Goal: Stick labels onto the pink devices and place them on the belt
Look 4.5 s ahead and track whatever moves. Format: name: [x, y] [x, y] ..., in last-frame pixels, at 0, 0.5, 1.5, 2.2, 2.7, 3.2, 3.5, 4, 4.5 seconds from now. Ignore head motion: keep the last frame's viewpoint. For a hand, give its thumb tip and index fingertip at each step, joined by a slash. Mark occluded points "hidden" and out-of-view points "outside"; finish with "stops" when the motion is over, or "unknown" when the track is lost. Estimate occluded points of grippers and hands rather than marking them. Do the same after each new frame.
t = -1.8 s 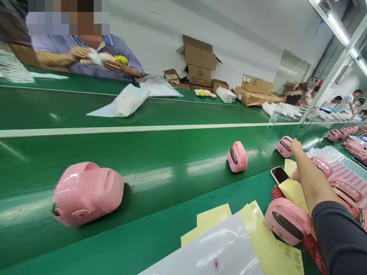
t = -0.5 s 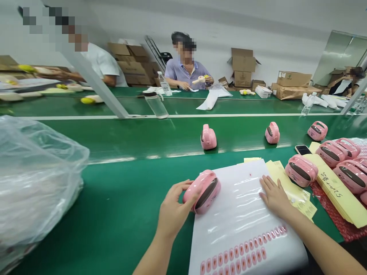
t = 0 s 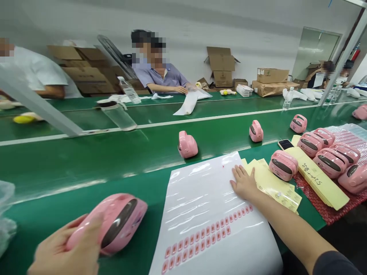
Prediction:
pink device with handle: [147, 216] [95, 231] stops
yellow sheets of small labels: [275, 187] [275, 187] [274, 189] [273, 189] [270, 187] [270, 189] [270, 188] [271, 189] [259, 173]
right hand: [231, 180]/[232, 168] [231, 175]/[233, 163] [288, 210]/[283, 198] [290, 212]/[284, 210] [276, 199]/[270, 191] [278, 197]/[274, 189] [283, 194]/[278, 189] [282, 195]/[277, 191] [290, 164]/[291, 160]

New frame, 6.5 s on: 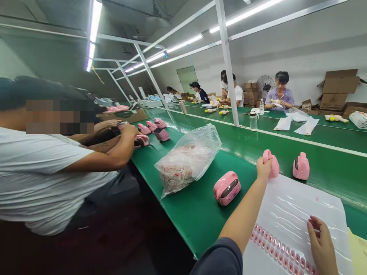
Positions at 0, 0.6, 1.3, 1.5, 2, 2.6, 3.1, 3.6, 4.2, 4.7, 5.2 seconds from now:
pink device with handle: [227, 188] [227, 188] [227, 188] [227, 188] [227, 188] [227, 188] [227, 188] [227, 188] [227, 188] [235, 169] [253, 142]
pink device with handle: [271, 164] [262, 146] [266, 145] [268, 144] [268, 144] [268, 144] [267, 146] [282, 151] [294, 156] stops
pink device with handle: [301, 167] [301, 167] [301, 167] [301, 167] [337, 163] [350, 172] stops
left hand: [269, 156]/[268, 155] [262, 142]/[260, 141] unknown
right hand: [309, 222]/[309, 220] [304, 216]/[303, 215] [306, 213]/[301, 213] [305, 213]/[302, 211] [304, 212]/[301, 209] [306, 213]/[302, 212] [306, 214]/[301, 214] [306, 213]/[302, 215] [308, 215]/[304, 219] [306, 217]/[303, 221] [303, 214]/[300, 219]

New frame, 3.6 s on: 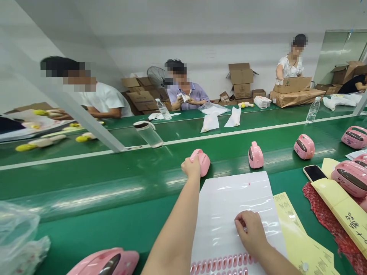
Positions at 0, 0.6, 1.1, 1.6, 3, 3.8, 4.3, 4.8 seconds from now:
pink device with handle: [106, 264] [106, 264] [101, 253] [150, 173] [154, 182] stops
pink device with handle: [200, 163] [210, 165] stops
white sheet of pink stickers: [235, 233] [235, 233] [235, 233] [235, 233] [235, 233] outside outside hidden
left hand: [196, 153]/[191, 153] [87, 266]/[41, 264] [79, 241]/[80, 257] [148, 163]/[142, 162] unknown
right hand: [239, 220]/[235, 226] [240, 221]/[238, 227] [239, 225]/[238, 231] [237, 222]/[235, 230] [238, 230]/[234, 234] outside [305, 265]/[308, 232] [304, 258]/[314, 236]

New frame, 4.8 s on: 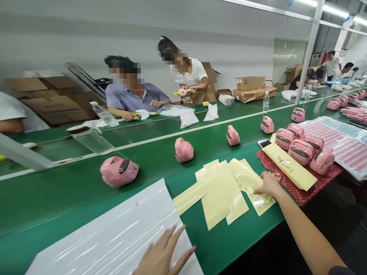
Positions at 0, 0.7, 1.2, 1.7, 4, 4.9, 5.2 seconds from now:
white sheet of pink stickers: [120, 241] [118, 205] stops
blank yellow backing sheets: [217, 192] [219, 206] [213, 204] [209, 208] [203, 193] stops
yellow sheets of small labels: [252, 186] [251, 184] [252, 184] [252, 184] [242, 179] [249, 171] [249, 174]
left hand: [193, 234]/[188, 218] [216, 202]/[214, 193] [211, 214]/[208, 198] [222, 234]/[216, 215] [261, 229]/[256, 193] unknown
right hand: [253, 192]/[260, 179] [256, 179]/[258, 173] [221, 213]/[219, 196] [230, 206]/[227, 196] [260, 191]/[259, 179] [265, 180]/[259, 175] [265, 203]/[259, 192]

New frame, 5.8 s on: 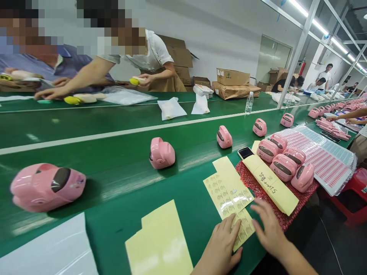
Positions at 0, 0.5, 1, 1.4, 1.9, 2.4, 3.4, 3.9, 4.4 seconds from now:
yellow sheets of small labels: [231, 200] [230, 197] [230, 181] stops
thick yellow sheet stack with handwriting: [270, 184] [270, 181] [255, 201] [235, 222] [236, 221] [224, 226] stops
left hand: [233, 249]/[242, 223] [238, 234]/[242, 229] [234, 211]/[229, 191] [229, 211]/[219, 185] [226, 212]/[221, 184] [219, 216]/[228, 193] [218, 209]/[220, 189] stops
right hand: [256, 218]/[251, 204] [266, 185]/[271, 167] [250, 204]/[250, 180] [233, 225]/[228, 201] [232, 224]/[229, 200] [218, 230]/[228, 193] [223, 210]/[220, 197] [227, 206]/[221, 197] [231, 203]/[225, 194]

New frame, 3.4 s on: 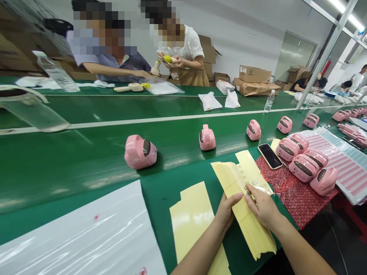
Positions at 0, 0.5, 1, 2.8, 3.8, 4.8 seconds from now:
thick yellow sheet stack with handwriting: [244, 209] [244, 209] [245, 208] [243, 202] [256, 194] [247, 202]
left hand: [243, 194]/[243, 177] [243, 194]/[242, 178] [243, 192]/[240, 178] [220, 197]/[237, 180] [239, 232]/[227, 214] [242, 239]/[230, 191]
right hand: [246, 196]/[242, 185] [250, 193]/[243, 185] [253, 191]/[247, 183] [229, 241]/[230, 219] [244, 221]/[239, 198] [235, 241]/[233, 218]

